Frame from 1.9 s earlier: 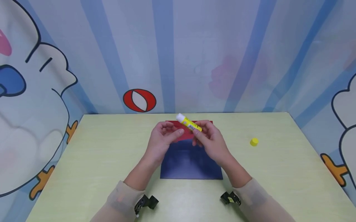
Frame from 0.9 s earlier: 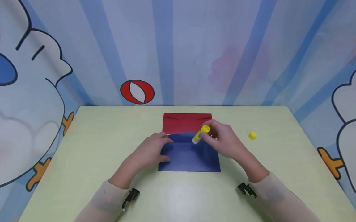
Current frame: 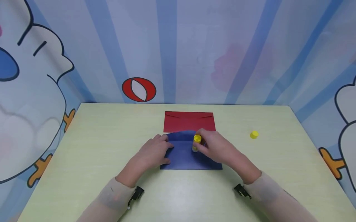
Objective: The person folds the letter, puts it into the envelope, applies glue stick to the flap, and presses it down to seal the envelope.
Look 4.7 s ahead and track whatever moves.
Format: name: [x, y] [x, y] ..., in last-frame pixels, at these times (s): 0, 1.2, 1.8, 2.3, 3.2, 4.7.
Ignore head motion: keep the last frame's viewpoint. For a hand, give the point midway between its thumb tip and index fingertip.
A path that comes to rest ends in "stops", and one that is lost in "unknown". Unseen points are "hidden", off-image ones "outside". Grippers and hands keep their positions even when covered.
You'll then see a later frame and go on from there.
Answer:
yellow glue stick: [196, 144] [202, 144] [181, 144] [192, 147] [186, 142] [185, 143]
right hand: [193, 142] [198, 142] [180, 142] [189, 145] [184, 140] [183, 141]

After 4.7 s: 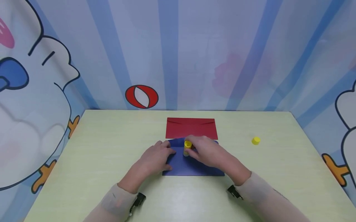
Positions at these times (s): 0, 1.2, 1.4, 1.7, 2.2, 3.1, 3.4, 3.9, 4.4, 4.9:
yellow glue stick: [187, 149] [196, 147] [190, 147] [187, 149] [192, 137] [193, 117] [191, 117] [187, 115] stops
left hand: [174, 157] [174, 157] [174, 157] [174, 157] [173, 157] [189, 119] [191, 116] [186, 113] stops
right hand: [184, 146] [194, 144] [187, 145] [185, 146] [192, 133] [199, 120] [197, 120] stops

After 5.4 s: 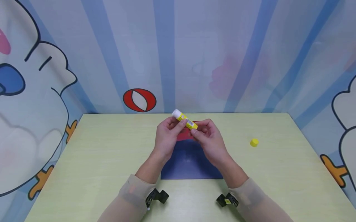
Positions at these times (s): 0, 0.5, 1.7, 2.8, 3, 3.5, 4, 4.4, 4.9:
yellow glue stick: [185, 120] [185, 121] [185, 120] [181, 119] [179, 118] [177, 120] [178, 126] stops
yellow glue stick cap: [254, 142] [254, 142] [254, 142] [254, 142] [254, 142] [254, 142] [254, 142] [255, 141] [232, 132]
right hand: [192, 126] [193, 125] [193, 125] [189, 127] [192, 125] [214, 124] [241, 133] [244, 140] [226, 131]

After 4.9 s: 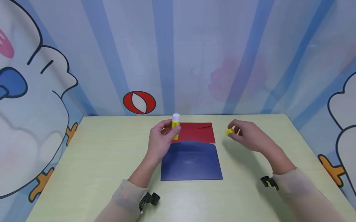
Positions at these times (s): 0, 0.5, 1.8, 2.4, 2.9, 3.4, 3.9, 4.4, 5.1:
yellow glue stick: [176, 127] [175, 126] [180, 130] stops
yellow glue stick cap: [230, 132] [205, 124] [192, 127] [192, 128] [191, 129] stops
left hand: [178, 123] [178, 124] [183, 129] [182, 130] [183, 131] [183, 131] stops
right hand: [224, 132] [202, 124] [192, 128] [191, 130] [190, 130] [190, 128] [188, 132] stops

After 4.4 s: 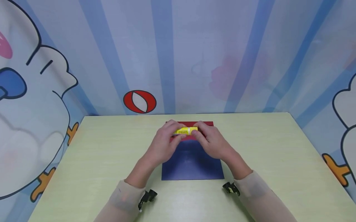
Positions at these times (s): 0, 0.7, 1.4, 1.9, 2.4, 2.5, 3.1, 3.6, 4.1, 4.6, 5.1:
yellow glue stick cap: [194, 130] [194, 131] [192, 131] [192, 130] [193, 130] [193, 131] [194, 130] [191, 132] [193, 131] [189, 125] [175, 118]
left hand: [186, 131] [186, 133] [187, 132] [185, 132] [187, 132] [187, 132] [187, 132] [187, 133] [188, 133] [185, 130] [180, 124]

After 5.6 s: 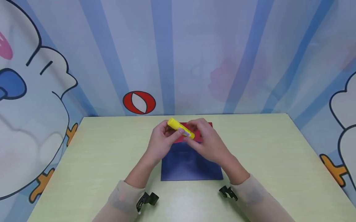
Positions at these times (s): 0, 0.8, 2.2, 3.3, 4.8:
yellow glue stick: [182, 129] [184, 130] [241, 129] [252, 137] [250, 137]
yellow glue stick cap: [172, 123] [175, 124] [233, 122] [246, 133] [246, 134]
left hand: [181, 126] [183, 128] [173, 136] unknown
right hand: [184, 131] [184, 132] [235, 130] [248, 139] [243, 133]

